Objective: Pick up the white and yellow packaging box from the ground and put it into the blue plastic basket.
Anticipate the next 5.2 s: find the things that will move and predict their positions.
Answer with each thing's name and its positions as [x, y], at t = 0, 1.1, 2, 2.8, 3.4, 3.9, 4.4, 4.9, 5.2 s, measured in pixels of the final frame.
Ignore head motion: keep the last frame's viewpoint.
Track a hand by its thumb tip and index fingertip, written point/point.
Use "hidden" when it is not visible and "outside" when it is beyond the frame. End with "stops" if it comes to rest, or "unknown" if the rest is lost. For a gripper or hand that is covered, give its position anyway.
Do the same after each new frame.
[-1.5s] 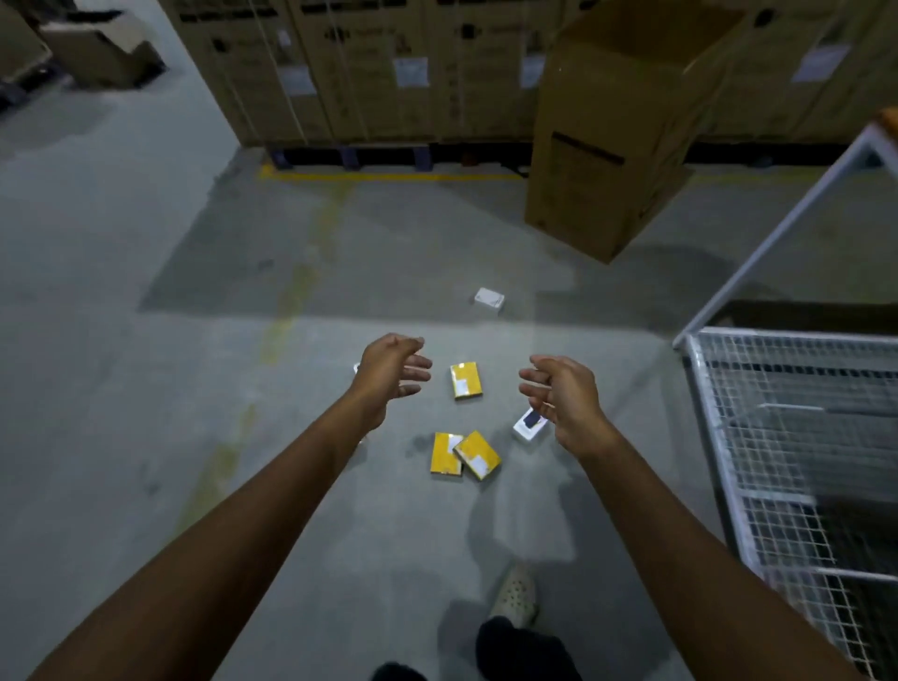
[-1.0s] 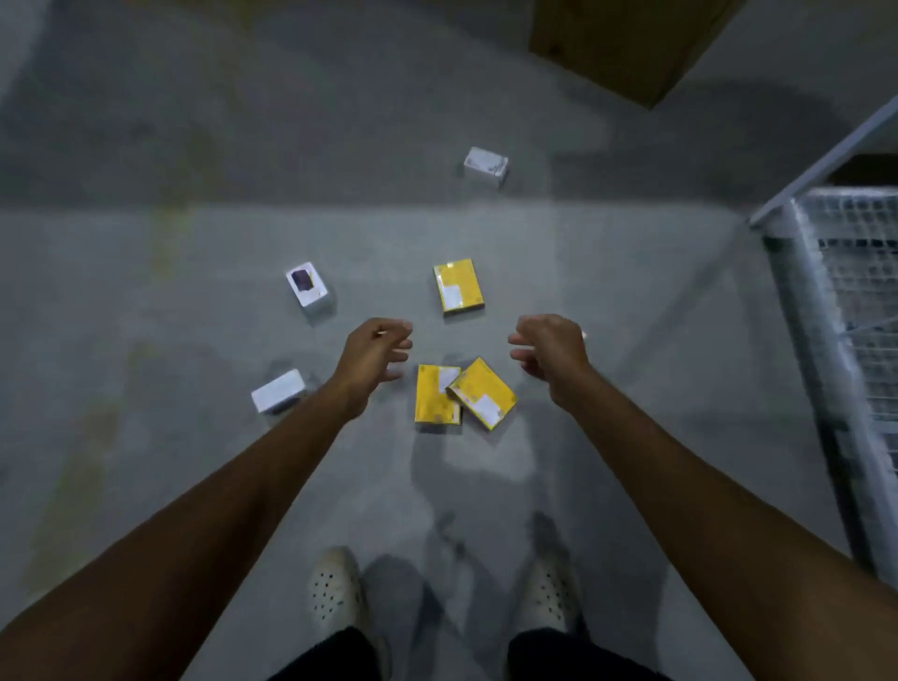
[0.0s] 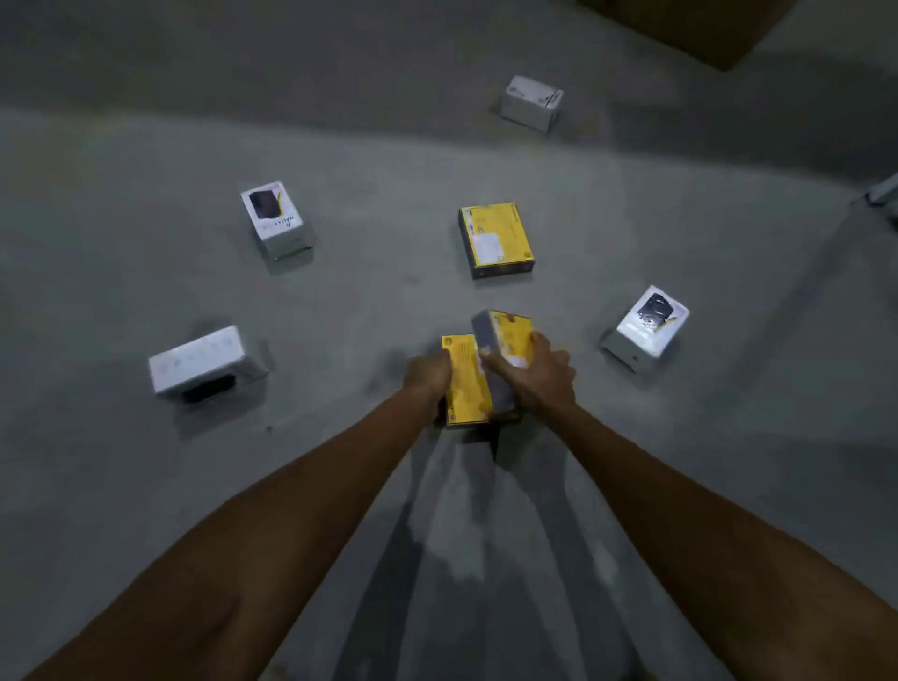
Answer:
yellow flat box: [467, 381] [337, 345] [387, 294] hidden hidden hidden hidden hidden hidden
yellow flat box: [507, 354] [384, 303] [452, 272] hidden hidden hidden hidden hidden hidden
white power bank box: [203, 365] [203, 365] [315, 224] hidden hidden hidden hidden hidden hidden
left hand: [450, 352]/[456, 373] [299, 277]/[329, 305] [303, 210]/[339, 228] unknown
right hand: [480, 347]/[531, 337] [379, 310]/[381, 304] [443, 272]/[437, 272] unknown

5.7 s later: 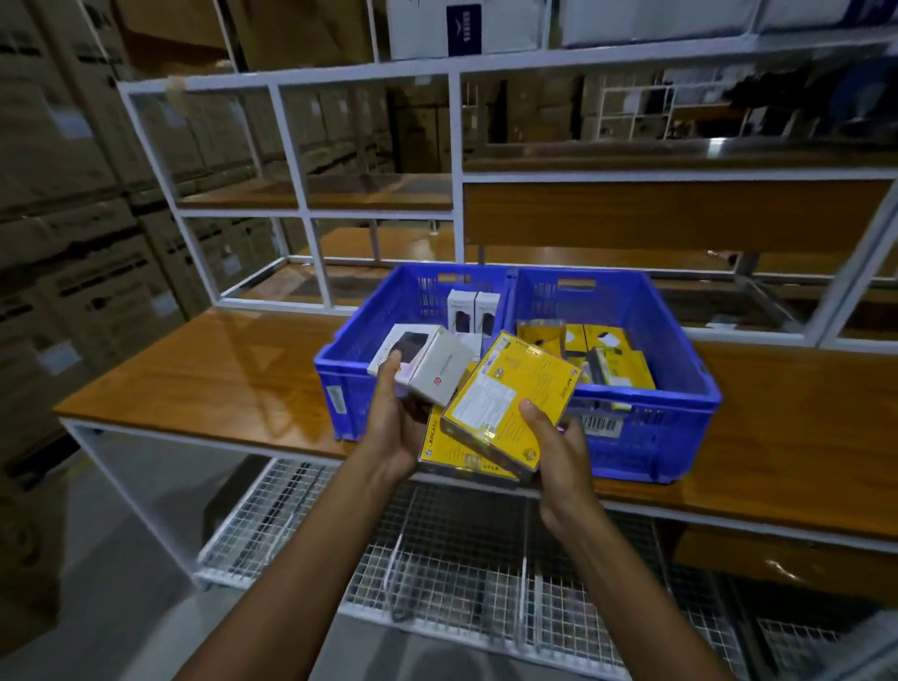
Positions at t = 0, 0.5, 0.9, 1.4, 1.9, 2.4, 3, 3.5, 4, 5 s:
yellow flat box: [452, 448] [449, 336] [493, 338] [562, 341] [590, 365] [582, 377] [571, 383] [540, 361] [540, 361] hidden
yellow flat box: [512, 403] [491, 302] [531, 296] [607, 317] [632, 336] [614, 371] [610, 380] [575, 388] [575, 388] hidden
white power bank box: [422, 362] [406, 296] [384, 360] [384, 360] [384, 360] [384, 360] [384, 360] [384, 360] hidden hidden
left hand: [404, 358]/[444, 374] [381, 290]/[428, 294] [483, 294]/[498, 305] [559, 302]/[561, 310] [567, 303]/[568, 308] [568, 342]/[574, 339] [572, 350]/[563, 353] [543, 332]/[540, 352] [382, 441]/[396, 456] unknown
right hand: [521, 405]/[534, 403] [495, 299]/[510, 306] [539, 293]/[543, 302] [613, 315]/[607, 320] [640, 330]/[662, 317] [636, 337]/[634, 331] [620, 350]/[611, 337] [610, 337]/[603, 329] [477, 419]/[468, 411] unknown

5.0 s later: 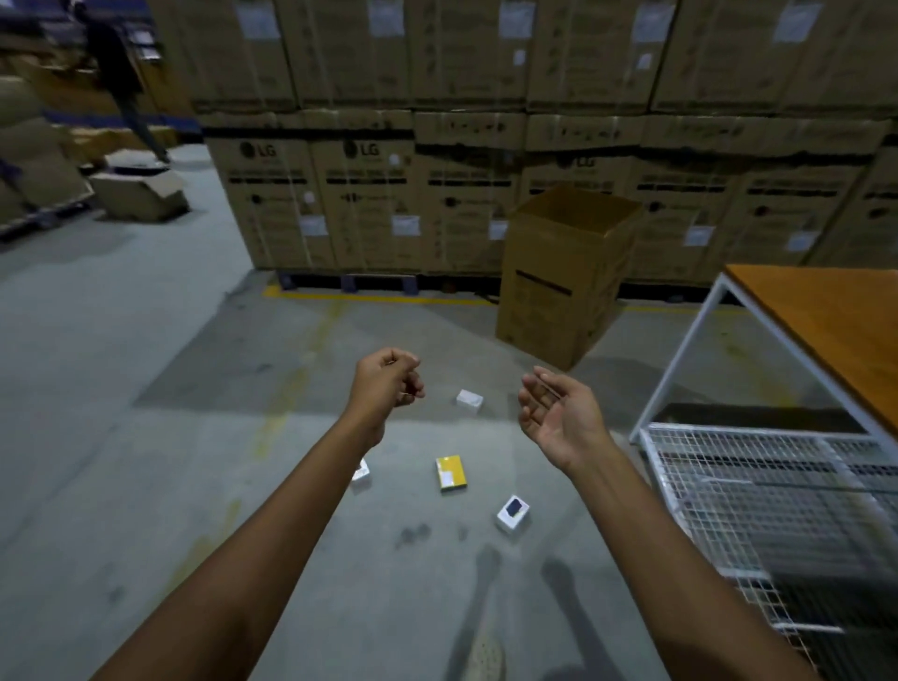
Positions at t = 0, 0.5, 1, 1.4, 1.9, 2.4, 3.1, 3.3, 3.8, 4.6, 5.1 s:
yellow flat box: [450, 473] [450, 473] [450, 473] [450, 473] [450, 473] [448, 467] [454, 465] [475, 480] [484, 491] [439, 460] [411, 361]
white power bank box: [361, 470] [361, 470] [361, 470] [361, 470] [358, 462] [403, 459] [448, 454] [470, 464] [482, 472] [439, 434] [399, 333]
white power bank box: [514, 514] [514, 514] [514, 514] [514, 514] [514, 514] [514, 514] [514, 514] [514, 514] [513, 506] [455, 445] [432, 345]
left hand: [414, 362]/[415, 367] [382, 332]/[379, 333] [361, 392]/[364, 392] [370, 461]/[372, 461] [374, 467]/[353, 462] [407, 457]/[403, 460] [445, 454]/[451, 457] [467, 464]/[473, 469] [479, 470]/[485, 476] [434, 434]/[441, 439] [389, 331]/[406, 338]
right hand: [536, 380]/[529, 373] [469, 337]/[465, 335] [442, 389]/[438, 387] [446, 459]/[443, 456] [437, 485]/[455, 471] [438, 483]/[458, 470] [442, 473]/[463, 463] [482, 479]/[494, 477] [502, 506]/[525, 511] [461, 446]/[459, 448] [436, 346]/[433, 348]

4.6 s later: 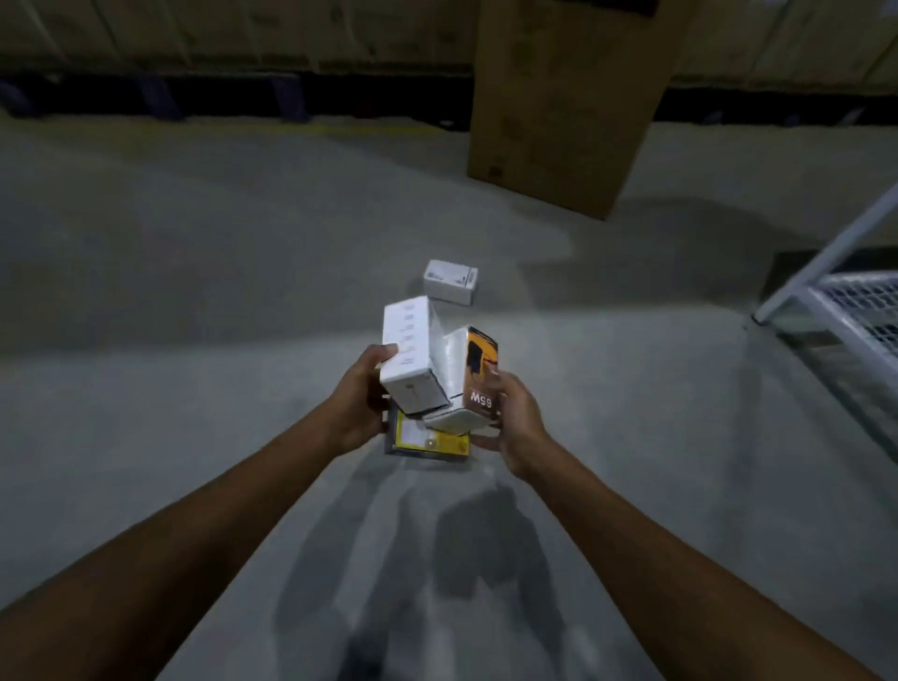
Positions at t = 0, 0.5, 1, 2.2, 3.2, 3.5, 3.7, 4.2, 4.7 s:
white power bank box: [415, 354] outside hidden hidden hidden hidden hidden hidden hidden
white power bank box: [467, 379] outside hidden hidden hidden hidden hidden hidden hidden

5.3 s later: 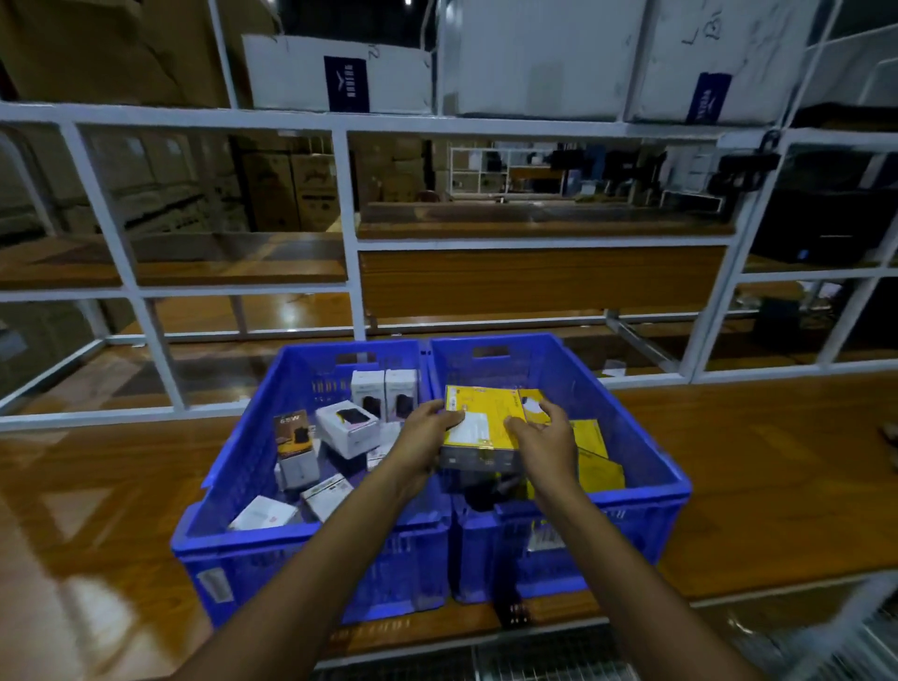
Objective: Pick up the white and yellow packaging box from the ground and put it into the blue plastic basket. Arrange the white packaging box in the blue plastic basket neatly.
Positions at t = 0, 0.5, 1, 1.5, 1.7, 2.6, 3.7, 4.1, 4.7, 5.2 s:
yellow flat box: [483, 425] [518, 450] [500, 442] [489, 443] stops
left hand: [462, 416]/[463, 411] [497, 423]/[488, 409] [517, 459]/[506, 464] [511, 463]/[503, 481] [510, 483]/[505, 492] unknown
right hand: [509, 415]/[540, 398] [542, 416]/[546, 416] [537, 435]/[532, 448] [517, 473]/[505, 451] [524, 457]/[522, 445] unknown

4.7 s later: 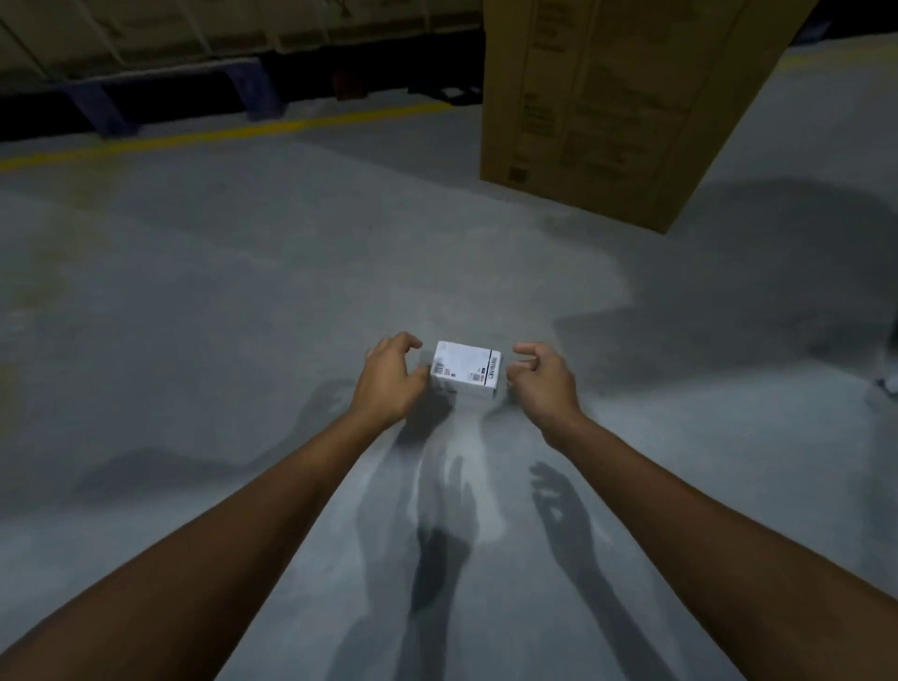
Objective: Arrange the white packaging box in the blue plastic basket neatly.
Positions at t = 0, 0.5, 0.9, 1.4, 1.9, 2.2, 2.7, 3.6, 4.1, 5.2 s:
white power bank box: [466, 369] [470, 371] [523, 280] hidden hidden hidden hidden hidden hidden hidden
left hand: [425, 366]/[417, 344] [450, 356]/[431, 346] [497, 263]/[499, 279] unknown
right hand: [514, 374]/[509, 354] [489, 392]/[484, 376] [552, 268]/[548, 243] unknown

